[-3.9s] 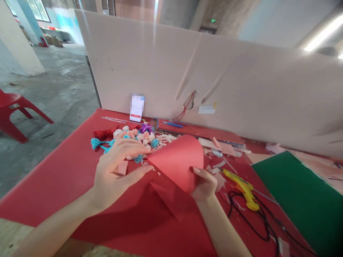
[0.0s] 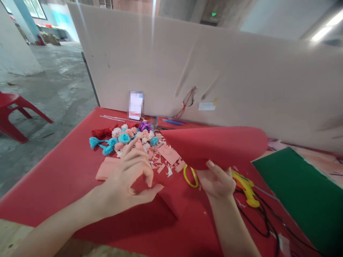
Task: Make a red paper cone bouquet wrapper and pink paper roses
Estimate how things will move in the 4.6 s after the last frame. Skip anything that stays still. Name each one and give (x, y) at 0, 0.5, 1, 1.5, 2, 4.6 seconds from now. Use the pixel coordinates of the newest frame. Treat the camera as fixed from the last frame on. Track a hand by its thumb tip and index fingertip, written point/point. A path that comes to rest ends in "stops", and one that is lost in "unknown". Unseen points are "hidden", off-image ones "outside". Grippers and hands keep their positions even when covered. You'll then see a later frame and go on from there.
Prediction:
red paper cone: hidden (214, 146) (216, 145) (210, 154) (215, 159) (212, 166)
left hand: (156, 180)/(146, 186) (154, 174)/(157, 177) (157, 174)/(160, 178) (150, 154)/(145, 160) (158, 166)/(149, 175) (175, 158)/(180, 153)

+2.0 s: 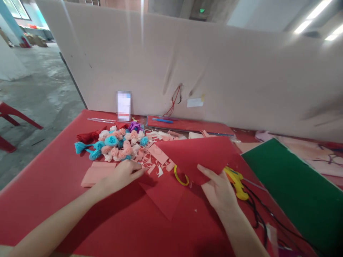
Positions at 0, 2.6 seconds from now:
red paper cone: (199, 157) (193, 165)
left hand: (145, 168)/(135, 178) (155, 160)/(160, 154)
right hand: (199, 163)/(202, 150) (202, 166)/(202, 159)

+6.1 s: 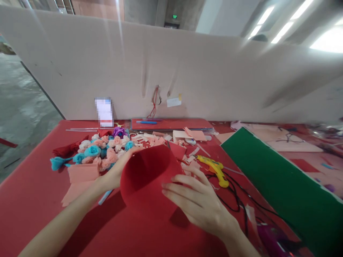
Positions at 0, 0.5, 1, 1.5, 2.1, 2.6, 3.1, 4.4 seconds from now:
red paper cone: (151, 181) (165, 171) (166, 172) (164, 176) (163, 192) (158, 204) (155, 202) (163, 188)
right hand: (176, 192)/(163, 193) (179, 184)/(166, 181) (171, 165)/(172, 169) (176, 175)/(166, 167) (174, 188)/(164, 184) (179, 193)/(167, 199) (178, 191)/(169, 197) (166, 180)/(158, 172)

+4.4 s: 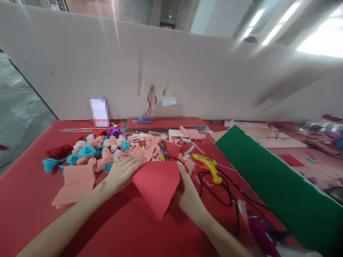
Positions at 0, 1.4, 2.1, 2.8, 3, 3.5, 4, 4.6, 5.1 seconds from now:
red paper cone: (158, 186) (161, 177) (155, 169) (149, 177) (147, 176) (150, 149) (158, 150) (161, 168) (163, 173)
yellow hot glue gun: (209, 165) (209, 165) (209, 165) (210, 162) (216, 158) (212, 159) (217, 157) (206, 167) (194, 166)
right hand: (160, 178)/(153, 170) (178, 183)/(161, 174) (206, 172)/(196, 163) (212, 169)/(212, 167) (216, 167)/(218, 163) (211, 168)/(212, 168) (211, 165)/(216, 168) (199, 175)/(208, 176) (191, 176)/(195, 176)

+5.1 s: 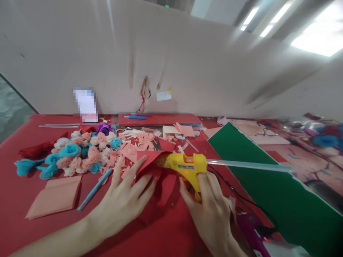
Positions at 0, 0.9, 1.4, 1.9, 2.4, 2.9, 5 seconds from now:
red paper cone: (154, 175) (154, 170) (152, 171) (151, 171) (151, 172) (150, 170) (144, 192)
yellow hot glue gun: (188, 166) (198, 173) (209, 180) (209, 182) (208, 184) (226, 174) (205, 164)
left hand: (140, 187)/(154, 180) (140, 191)/(152, 181) (137, 189)/(150, 179) (137, 189)/(150, 179) (140, 191)/(149, 182) (137, 187)/(148, 179) (130, 174)/(137, 181)
right hand: (184, 178)/(189, 178) (197, 185)/(203, 176) (208, 194)/(208, 188) (205, 194)/(210, 187) (205, 195)/(214, 191) (210, 186)/(225, 190) (162, 175)/(167, 152)

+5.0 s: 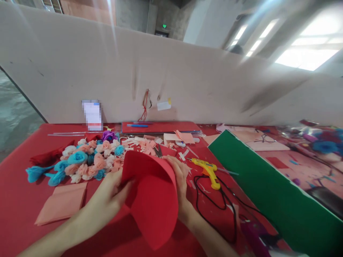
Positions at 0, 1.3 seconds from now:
red paper cone: (150, 194) (150, 169)
left hand: (137, 178)/(143, 184) (137, 212)/(146, 185)
right hand: (166, 179)/(169, 157) (157, 182)/(156, 157)

